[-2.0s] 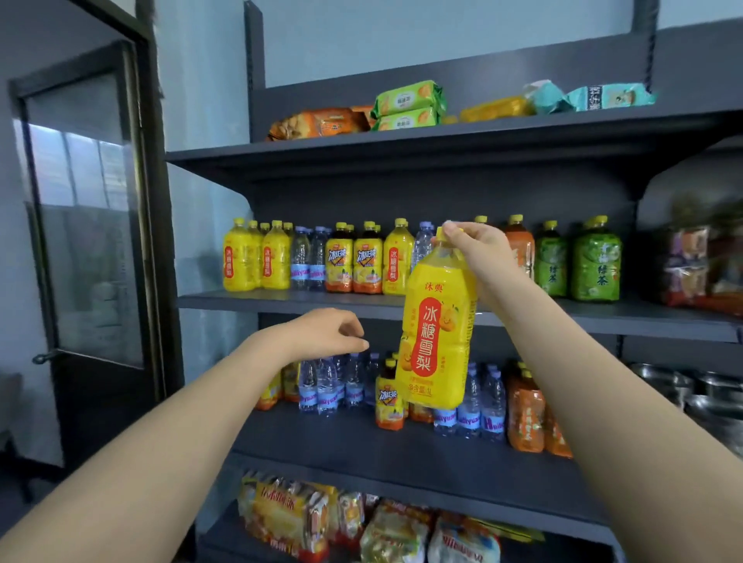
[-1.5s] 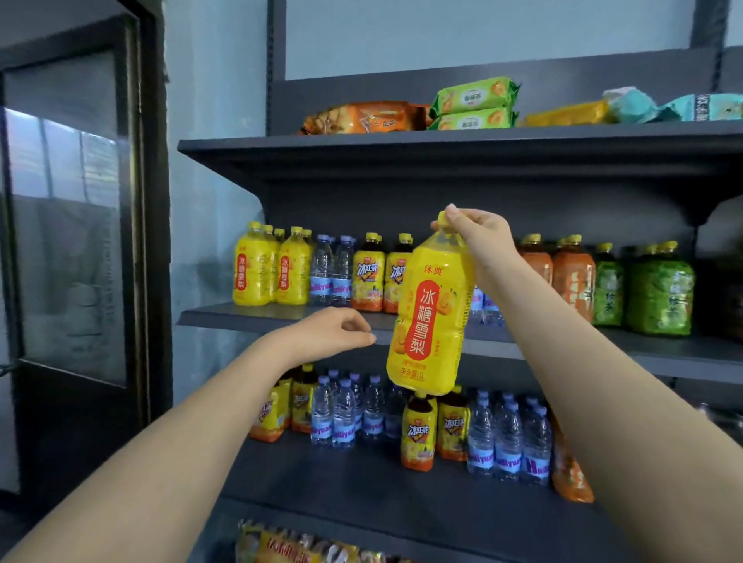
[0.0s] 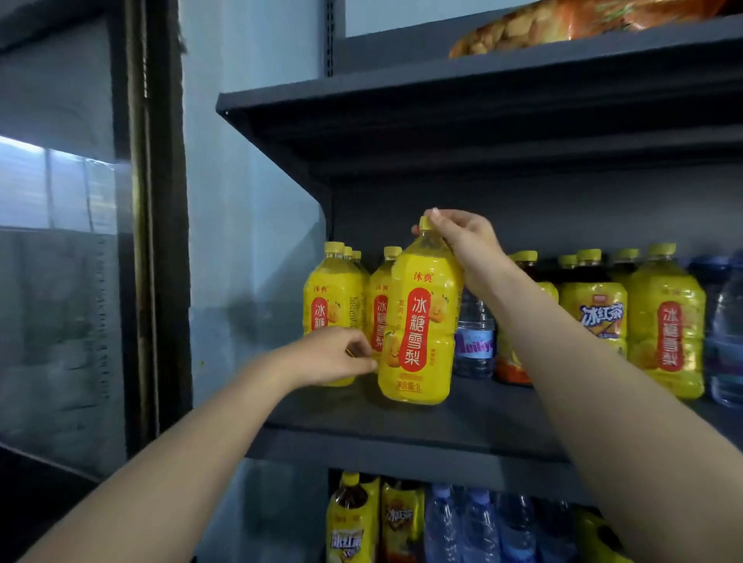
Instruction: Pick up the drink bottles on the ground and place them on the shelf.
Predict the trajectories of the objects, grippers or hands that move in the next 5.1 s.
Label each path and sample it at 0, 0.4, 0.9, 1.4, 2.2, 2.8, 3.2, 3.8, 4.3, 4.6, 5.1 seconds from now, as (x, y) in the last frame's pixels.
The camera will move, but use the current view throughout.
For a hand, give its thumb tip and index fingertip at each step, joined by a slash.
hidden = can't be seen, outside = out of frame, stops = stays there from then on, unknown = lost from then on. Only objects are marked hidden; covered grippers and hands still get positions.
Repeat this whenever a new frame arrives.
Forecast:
yellow pear drink bottle: (420, 316) (402, 323) (399, 323) (401, 322) (388, 319) (387, 319) (389, 331) stops
left hand: (379, 364)/(373, 354) (368, 367)/(366, 362) (381, 356)/(374, 354) (385, 346)/(371, 344) (371, 340)/(364, 362) (369, 339)/(360, 363) (380, 366)/(367, 385) (561, 473)/(515, 466) outside unknown
right hand: (428, 212)/(422, 219) (398, 238)/(401, 237) (398, 262)/(411, 259) (402, 323)/(423, 294) (391, 326)/(417, 301) (393, 325)/(418, 309) (430, 364)/(447, 344) (658, 448)/(631, 399) outside outside unknown

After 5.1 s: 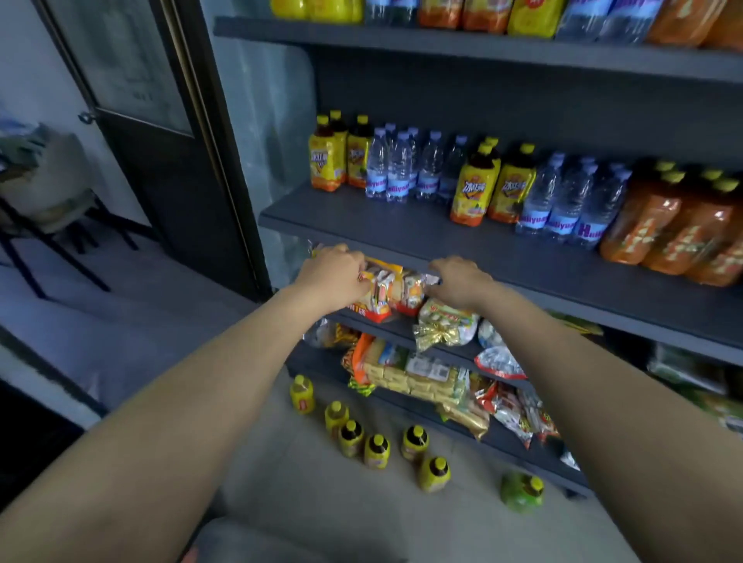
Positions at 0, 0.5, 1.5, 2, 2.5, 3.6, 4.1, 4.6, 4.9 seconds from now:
iced tea bottle with yellow label: (434, 474) (434, 474) (434, 474) (435, 469) (433, 464) (458, 297) (501, 202) (532, 208) (520, 203)
left hand: (368, 279)/(361, 266) (410, 360)/(404, 353) (411, 450)/(408, 444) (419, 473)/(417, 465) (422, 471)/(418, 463) (442, 311)/(434, 297) (479, 212)/(470, 199) (507, 218)/(497, 206) (499, 213)/(490, 204)
right hand: (422, 287)/(429, 266) (448, 372)/(453, 355) (441, 465)/(446, 455) (434, 470)/(438, 458) (432, 458)/(440, 450) (470, 249)/(482, 256) (524, 110)/(534, 135) (556, 114)/(565, 141) (541, 123)/(550, 146)

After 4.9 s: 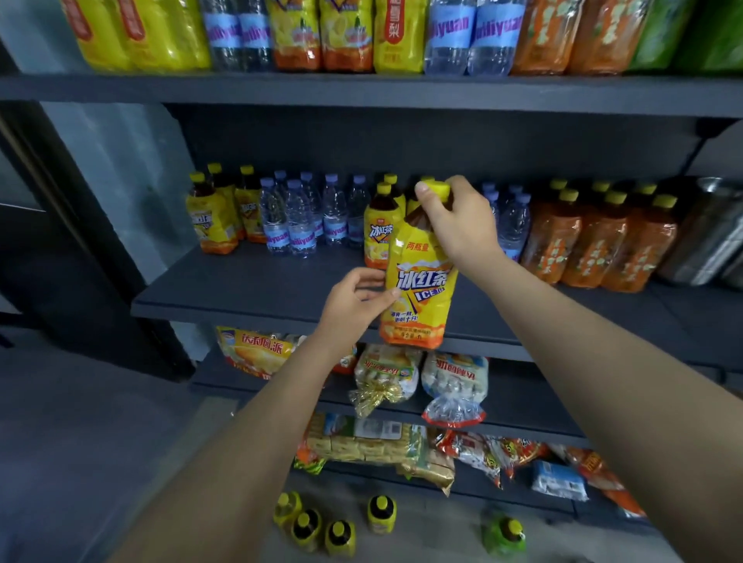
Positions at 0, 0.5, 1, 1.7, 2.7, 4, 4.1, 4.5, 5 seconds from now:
iced tea bottle with yellow label: (420, 272) (407, 253) (426, 247) (422, 240) (423, 236) (420, 230) (418, 238) stops
left hand: (398, 288)/(387, 275) (385, 263)/(380, 253) (407, 258)/(403, 249) (405, 253)/(401, 246) (409, 240)/(401, 243) (409, 238)/(406, 239) (406, 236)/(406, 238) (403, 265)/(402, 269) (461, 362)/(447, 339)
right hand: (420, 181)/(438, 202) (407, 188)/(417, 203) (425, 199)/(432, 209) (416, 203)/(423, 207) (415, 231)/(436, 205) (429, 240)/(442, 221) (429, 243)/(444, 222) (450, 271)/(464, 257) (546, 370)/(564, 338)

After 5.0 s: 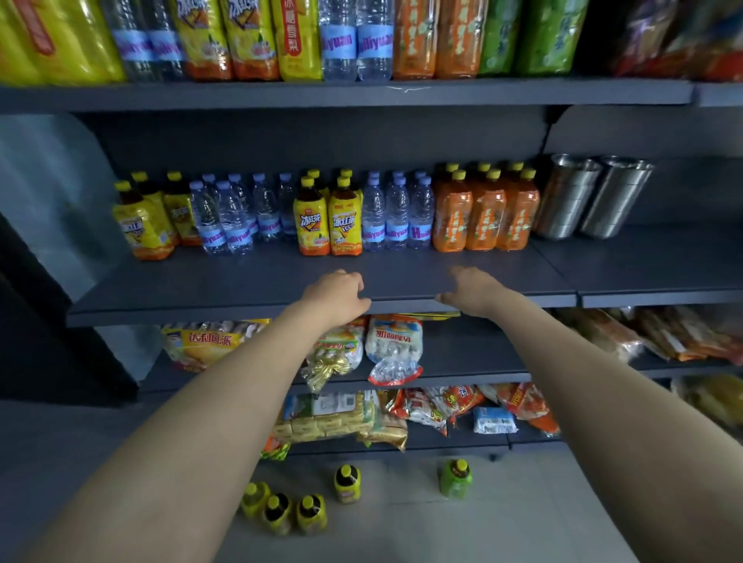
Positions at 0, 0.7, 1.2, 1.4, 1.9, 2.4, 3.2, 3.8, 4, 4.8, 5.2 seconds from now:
green tea bottle with yellow cap: (455, 478) (455, 478) (455, 478) (455, 478) (455, 478) (454, 475) (464, 477) (481, 433) (494, 412) (617, 324) (645, 227)
left hand: (369, 297)/(360, 286) (516, 380)/(497, 368) (496, 410)/(483, 404) (474, 420)/(463, 414) (447, 455)/(440, 450) (437, 480)/(431, 476) (440, 483)/(435, 480) (459, 452)/(452, 447) (475, 433)/(465, 428) (625, 367)/(605, 354) (635, 268)/(622, 261)
right hand: (433, 296)/(447, 275) (558, 377)/(555, 354) (532, 414)/(530, 400) (510, 424)/(511, 409) (478, 463)/(477, 448) (459, 476)/(460, 459) (465, 465)/(466, 455) (487, 411)/(489, 406) (505, 385)/(505, 383) (686, 251)/(670, 260) outside/(709, 142)

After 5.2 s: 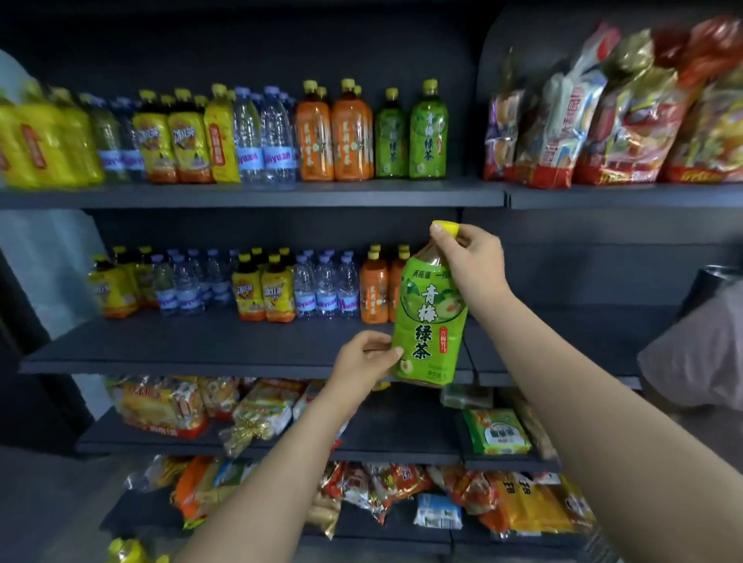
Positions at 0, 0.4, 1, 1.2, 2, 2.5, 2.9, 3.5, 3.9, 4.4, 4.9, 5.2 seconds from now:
green tea bottle with yellow cap: (431, 311) (399, 212) (390, 126) (395, 118) (392, 141) stops
left hand: (401, 347)/(395, 341) (371, 247)/(365, 241) (365, 158)/(358, 157) (373, 147)/(368, 144) (375, 154)/(371, 152) (371, 151)/(367, 150) (370, 150)/(368, 151) (366, 151)/(364, 151) (356, 149)/(356, 150) (334, 154)/(334, 157) (280, 188)/(280, 195) (196, 235)/(192, 242)
right hand: (435, 222)/(435, 246) (394, 113)/(402, 142) (383, 27)/(390, 61) (386, 31)/(393, 54) (385, 84)/(395, 91) (383, 137)/(404, 98) (383, 134)/(401, 96) (383, 134)/(402, 100) (389, 137)/(408, 120) (387, 165)/(403, 150) (354, 182)/(369, 166) (287, 217)/(303, 199)

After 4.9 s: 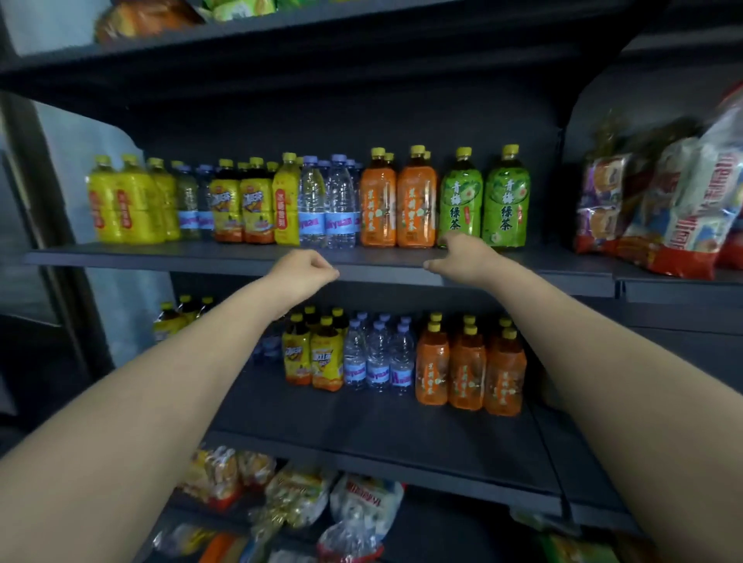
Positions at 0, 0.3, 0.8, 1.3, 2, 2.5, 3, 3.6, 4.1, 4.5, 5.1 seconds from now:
left hand: (336, 267)/(336, 274) (239, 320)/(235, 327) outside outside outside outside outside outside outside outside outside
right hand: (422, 261)/(440, 241) (341, 301)/(362, 277) (135, 423)/(171, 388) (74, 493)/(120, 444) (154, 534)/(178, 513) outside outside outside outside outside outside

